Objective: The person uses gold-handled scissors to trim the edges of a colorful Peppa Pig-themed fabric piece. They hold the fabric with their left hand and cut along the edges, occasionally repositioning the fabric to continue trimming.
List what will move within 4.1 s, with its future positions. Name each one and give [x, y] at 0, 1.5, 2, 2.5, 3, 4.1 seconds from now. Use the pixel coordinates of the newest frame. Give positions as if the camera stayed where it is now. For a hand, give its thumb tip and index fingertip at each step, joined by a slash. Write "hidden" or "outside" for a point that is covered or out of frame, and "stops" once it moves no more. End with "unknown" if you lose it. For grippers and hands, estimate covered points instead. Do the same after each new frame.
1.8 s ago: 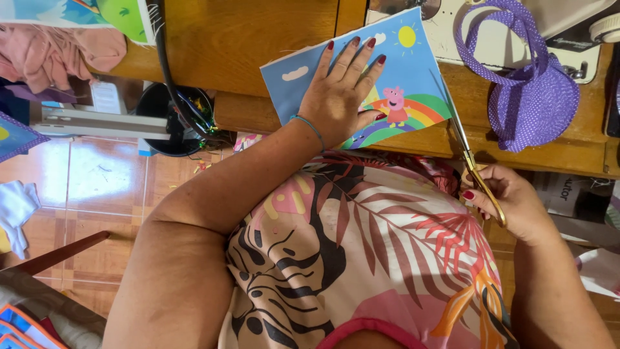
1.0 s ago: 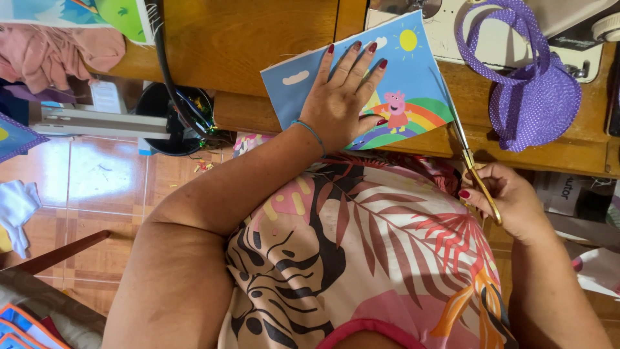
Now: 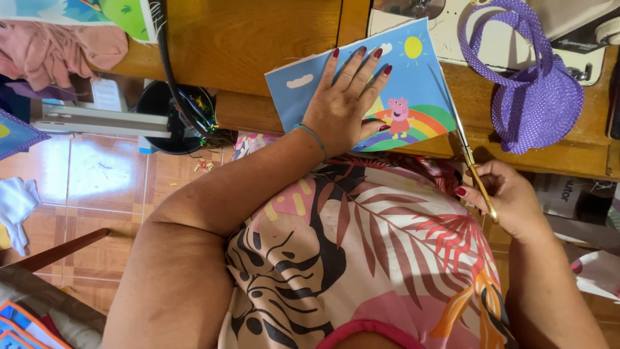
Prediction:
gold-handled scissors: [466, 150] [462, 142] [461, 143] [460, 145] [461, 145] [460, 133]
blue Peppa Pig fabric panel: [363, 94] [360, 96] [361, 99] [361, 100] [362, 104] [360, 107]
left hand: [383, 125]/[388, 73] [383, 127]/[389, 78] [380, 133]/[389, 82] [380, 134]/[390, 83] [381, 111]/[386, 62] [380, 112]/[384, 64]
right hand: [462, 193]/[471, 180] [455, 181]/[466, 170] [454, 181]/[465, 171] [451, 185]/[467, 173] [453, 184]/[469, 171] [456, 174]/[465, 162]

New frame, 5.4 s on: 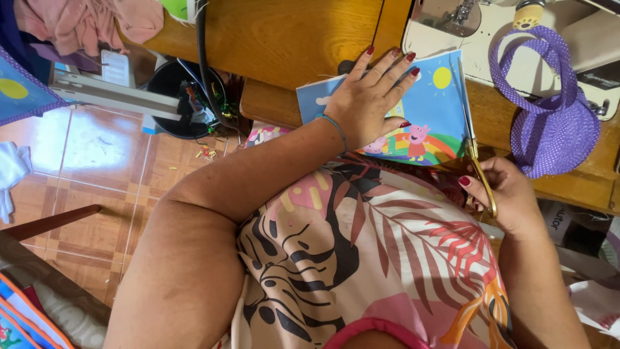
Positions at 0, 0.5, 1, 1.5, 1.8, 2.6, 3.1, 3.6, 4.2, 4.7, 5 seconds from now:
gold-handled scissors: [472, 145] [465, 154] [465, 153] [456, 152] [457, 151] [453, 147] [450, 141] [446, 135] [443, 127] stops
blue Peppa Pig fabric panel: [387, 113] [384, 122] [393, 119] [384, 126] [382, 130] [380, 126] [378, 125] stops
left hand: [404, 123]/[417, 75] [437, 78]/[426, 53] [431, 89]/[424, 77] [420, 86]/[398, 89] [405, 93]/[418, 100] [396, 85]/[403, 91] [395, 82]/[401, 89] [391, 81]/[400, 86] [394, 83]/[404, 87] [394, 73]/[397, 82] [399, 76]/[407, 82]
right hand: [464, 180]/[473, 175] [466, 189]/[467, 180] [470, 191]/[471, 181] [457, 197]/[464, 171] [450, 195]/[468, 163] [444, 192]/[466, 158] [441, 186]/[463, 154] [435, 178]/[462, 147] [430, 174]/[459, 139] stops

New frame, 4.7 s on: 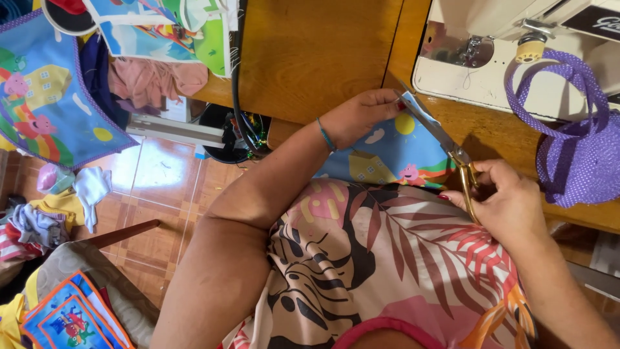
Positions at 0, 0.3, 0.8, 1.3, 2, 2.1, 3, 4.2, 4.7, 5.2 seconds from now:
gold-handled scissors: [458, 155] [456, 151] [455, 150] [453, 146] [449, 143] [449, 142] [448, 145] [478, 156] [475, 151] [472, 146]
thin white fabric trimming: hidden hidden hidden hidden hidden hidden hidden [349, 83] [207, 136] hidden
left hand: [401, 106]/[405, 113] [405, 109]/[413, 114] [404, 108]/[414, 113] [404, 108]/[420, 111] [405, 114]/[422, 112] [404, 114]/[421, 110] [407, 117]/[423, 116] [334, 93]/[334, 93] [199, 132]/[190, 135] [262, 177]/[266, 176]
right hand: [448, 197]/[476, 169] [446, 198]/[474, 166] [446, 195]/[473, 164] [447, 191]/[472, 161] [442, 188]/[466, 157] [444, 188]/[468, 156] [439, 190]/[461, 158] [469, 195]/[486, 169] unknown

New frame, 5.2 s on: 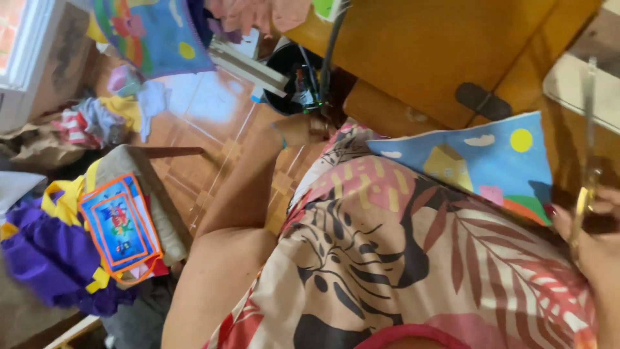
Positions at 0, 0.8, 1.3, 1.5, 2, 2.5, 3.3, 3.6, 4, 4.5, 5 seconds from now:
gold-handled scissors: [588, 179] [550, 111] [601, 129] [610, 127] outside [603, 242] [596, 233] [595, 235] [592, 230] stops
blue Peppa Pig fabric panel: [470, 165] [453, 165] [478, 115] [488, 95] [480, 92] [483, 92] [486, 97] stops
left hand: [328, 140]/[331, 140] [378, 150]/[387, 143] unknown
right hand: [556, 210]/[593, 190] [541, 159]/[566, 122] [562, 171]/[598, 155] [568, 172]/[604, 157] [611, 315]/outside [600, 294]/[600, 276] [585, 278]/[594, 262] [584, 281]/[594, 264] [579, 279]/[593, 260] [573, 276]/[589, 256] [574, 275]/[589, 259]

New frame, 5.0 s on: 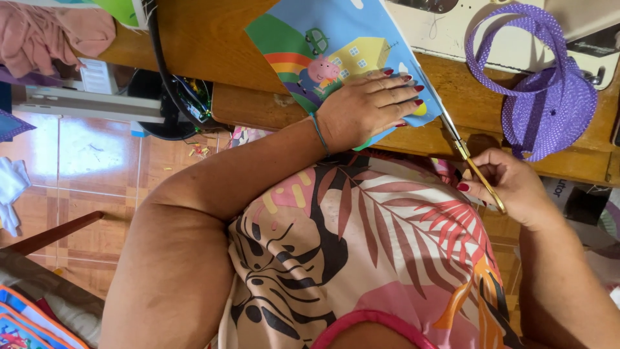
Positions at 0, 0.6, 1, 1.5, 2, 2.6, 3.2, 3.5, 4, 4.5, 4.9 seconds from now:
gold-handled scissors: [461, 147] [459, 145] [458, 142] [457, 141] [456, 138] [456, 136] [455, 134] [456, 135] stops
blue Peppa Pig fabric panel: [345, 64] [349, 66] [350, 65] [350, 67] [348, 69] [351, 69] [350, 69] [351, 70] [353, 75] [353, 75] [362, 80]
left hand: [404, 119]/[418, 105] [408, 125]/[422, 110] [407, 124]/[422, 111] [409, 128]/[423, 113] [408, 130]/[421, 114] [411, 131]/[421, 112] [410, 129]/[424, 116] [410, 131]/[425, 117] [412, 133]/[427, 122] [410, 138]/[427, 123] [371, 26]/outside
right hand: [464, 189]/[469, 171] [462, 187]/[466, 170] [460, 184]/[465, 166] [458, 183]/[464, 166] [459, 180]/[465, 167] [456, 176]/[462, 164] [454, 172]/[461, 161] [456, 173]/[462, 163] [452, 173]/[460, 162] [453, 174]/[461, 165] [454, 180]/[461, 170]

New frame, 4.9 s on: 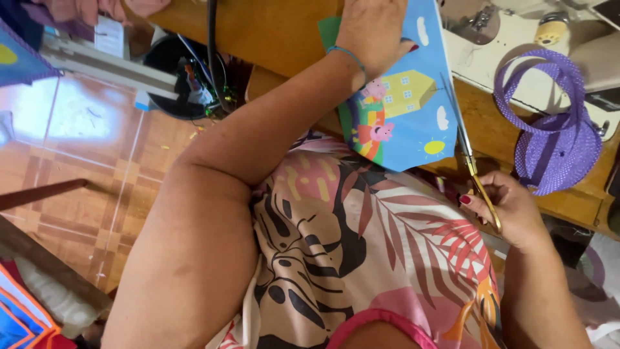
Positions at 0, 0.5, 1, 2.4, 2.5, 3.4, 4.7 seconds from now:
gold-handled scissors: [470, 163] [463, 162] [453, 154] [449, 154] [452, 153] stops
blue Peppa Pig fabric panel: [395, 92] [396, 103] [391, 115] [396, 140] stops
left hand: [413, 43]/[401, 10] [417, 52]/[411, 53] [401, 81]/[403, 65] [405, 114]/[405, 116] [398, 115]/[403, 113] [392, 115]/[402, 109] [398, 109]/[405, 102]
right hand: [465, 201]/[472, 193] [459, 205]/[471, 185] [454, 203]/[467, 177] [449, 209]/[467, 165] [449, 206]/[469, 164] [452, 206]/[472, 166] [451, 202]/[474, 166]

